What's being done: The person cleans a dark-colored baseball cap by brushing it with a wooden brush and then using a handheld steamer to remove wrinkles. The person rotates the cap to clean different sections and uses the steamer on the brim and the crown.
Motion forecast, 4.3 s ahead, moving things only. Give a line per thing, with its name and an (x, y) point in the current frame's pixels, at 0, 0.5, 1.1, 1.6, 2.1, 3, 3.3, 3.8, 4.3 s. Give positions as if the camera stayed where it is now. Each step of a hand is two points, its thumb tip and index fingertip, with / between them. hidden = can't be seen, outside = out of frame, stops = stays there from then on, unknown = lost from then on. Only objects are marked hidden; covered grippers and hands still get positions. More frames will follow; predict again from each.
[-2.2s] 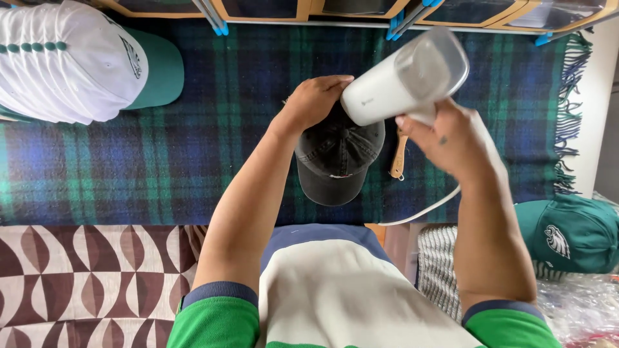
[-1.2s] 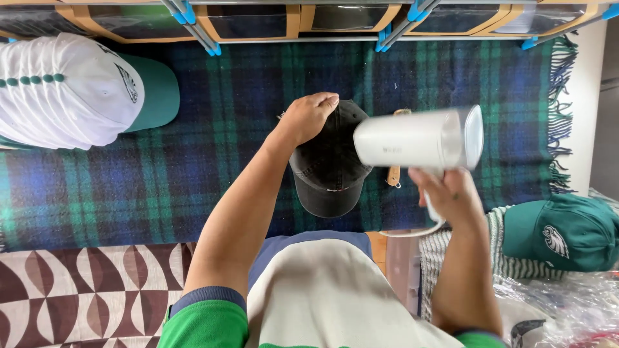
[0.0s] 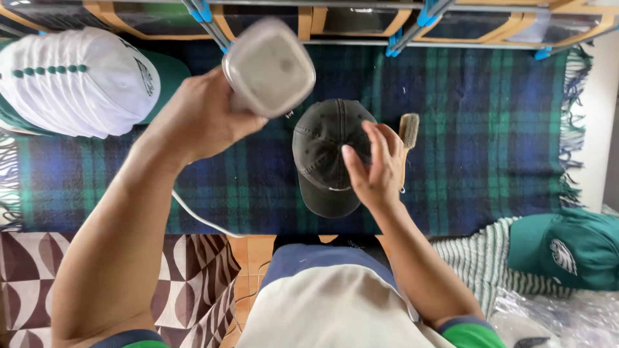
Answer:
white handheld steamer: (268, 72) (383, 91) (386, 95) (343, 99) (326, 101) (269, 106) (344, 104) (382, 86) (287, 64)
left hand: (261, 118)/(253, 84) (349, 126)/(340, 101) (346, 120)/(339, 105) (311, 131)/(299, 107) (298, 134)/(282, 109) (261, 143)/(243, 113) (312, 136)/(301, 107) (341, 113)/(329, 99) (276, 92)/(272, 84)
right hand: (342, 149)/(358, 123) (341, 158)/(382, 124) (342, 159)/(384, 123) (343, 158)/(385, 120) (330, 151)/(364, 108) (316, 90)/(315, 99) (378, 111)/(372, 95) (351, 157)/(374, 124) (360, 123)/(364, 99)

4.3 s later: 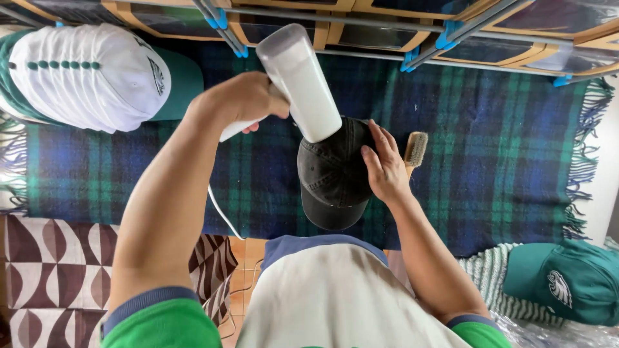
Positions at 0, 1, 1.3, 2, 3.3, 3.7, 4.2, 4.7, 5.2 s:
white handheld steamer: (298, 85) (364, 86) (298, 126) (331, 134) (258, 181) (264, 162) (306, 141) (258, 149) (264, 131)
left hand: (285, 112)/(281, 101) (333, 114)/(325, 111) (292, 168)/(270, 151) (312, 171)/(294, 149) (267, 195)/(264, 195) (268, 179)/(257, 174) (293, 172)/(278, 152) (262, 170)/(261, 169) (271, 159)/(265, 136)
right hand: (366, 146)/(372, 120) (373, 128)/(365, 118) (371, 126)/(365, 114) (366, 125)/(363, 121) (351, 125)/(351, 115) (348, 119)/(348, 114) (354, 119)/(349, 116) (351, 117)/(348, 112) (347, 113)/(346, 110)

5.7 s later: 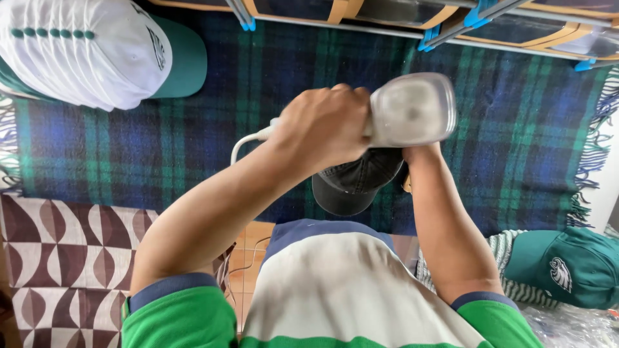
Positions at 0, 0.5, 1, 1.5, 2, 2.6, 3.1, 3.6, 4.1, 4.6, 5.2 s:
white handheld steamer: (408, 112) (338, 129) (284, 90) (347, 145) (323, 157) (276, 173) (279, 198) (287, 213) (434, 195) (447, 160) (421, 143)
left hand: (359, 142)/(351, 115) (309, 155)/(297, 124) (276, 118)/(270, 106) (323, 177)/(312, 152) (322, 191)/(305, 155) (288, 194)/(277, 173) (294, 217)/(270, 191) (317, 246)/(303, 208) (363, 186)/(370, 169) (347, 111)/(355, 100) (352, 99)/(356, 97)
right hand: (411, 90)/(396, 91) (410, 96)/(391, 101) (408, 97)/(388, 97) (364, 118)/(357, 100) (363, 109)/(356, 95) (366, 109)/(359, 95) (365, 109)/(360, 96) (389, 133)/(387, 126) (413, 220)/(418, 218) (428, 190)/(432, 186) (413, 168)/(434, 155)

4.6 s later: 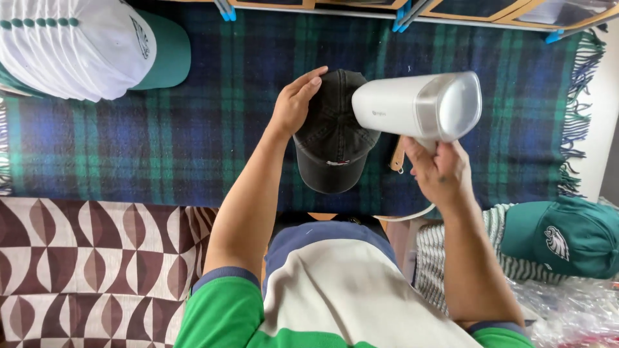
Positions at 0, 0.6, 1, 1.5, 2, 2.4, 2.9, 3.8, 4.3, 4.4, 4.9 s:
white handheld steamer: (418, 108) (388, 87) (413, 59) (420, 142) (395, 149) (345, 159) (291, 190) (379, 195) (343, 205) (321, 196) (402, 199)
left hand: (320, 75)/(328, 66) (324, 63)/(330, 65) (346, 66)/(341, 71) (295, 70)/(301, 78) (301, 158)/(306, 161) (299, 157)/(305, 162) (277, 167)/(298, 174) (295, 165)/(302, 168) (293, 167)/(297, 171) (292, 167)/(296, 171) (288, 154)/(288, 152)
right hand: (402, 140)/(407, 139) (381, 112)/(401, 99) (423, 67)/(421, 86) (413, 168)/(412, 179) (390, 182)/(407, 177) (364, 186)/(372, 175) (319, 216)/(317, 187) (401, 210)/(399, 191) (366, 222)/(366, 202) (348, 219)/(346, 192) (394, 216)/(403, 194)

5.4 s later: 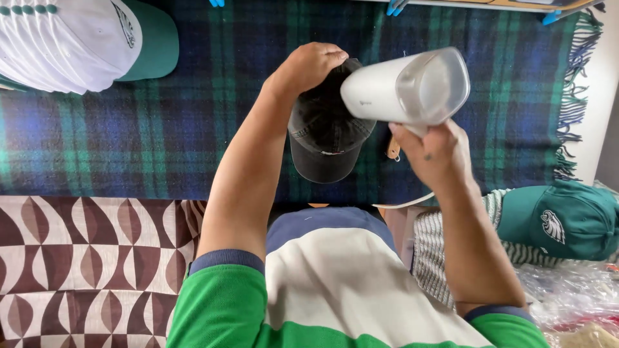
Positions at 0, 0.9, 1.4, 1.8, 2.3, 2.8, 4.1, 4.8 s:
white handheld steamer: (406, 92) (390, 76) (411, 53) (433, 126) (413, 52) (472, 129) (373, 52) (381, 55)
left hand: (343, 58)/(346, 61) (344, 51)/(342, 60) (344, 52)/(347, 61) (342, 56)/(348, 62) (341, 54)/(344, 60) (330, 65)/(335, 54) (335, 86)/(323, 70) (346, 88)/(325, 71)
right hand: (395, 138)/(408, 120) (382, 118)/(412, 107) (418, 72)/(419, 90) (421, 143)/(417, 153) (415, 72)/(416, 90) (429, 162)/(425, 151) (339, 121)/(374, 77) (333, 115)/(374, 74)

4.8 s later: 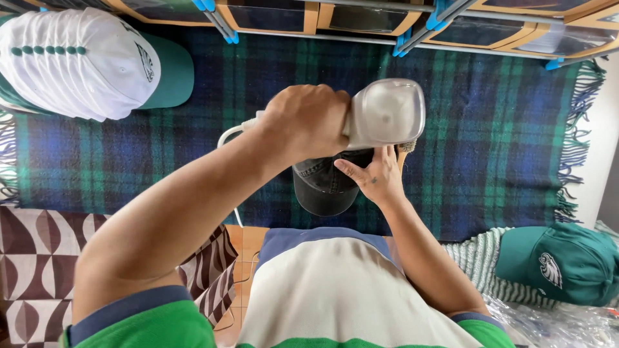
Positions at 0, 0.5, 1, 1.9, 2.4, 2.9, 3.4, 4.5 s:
white handheld steamer: (383, 114) (321, 51) (366, 92) (303, 62) (339, 120) (256, 173) (249, 156) (226, 174)
left hand: (349, 142)/(331, 124) (318, 80)/(304, 73) (338, 127)/(320, 109) (288, 97)/(283, 95) (313, 159)/(293, 136) (263, 188)/(261, 189) (253, 179)/(252, 176) (244, 187)/(238, 190)
right hand: (336, 159)/(378, 120) (339, 162)/(379, 120) (338, 164)/(364, 112) (349, 108)/(343, 97) (354, 117)/(349, 109) (349, 108)/(344, 95) (346, 108)/(342, 96) (398, 167)/(417, 162)

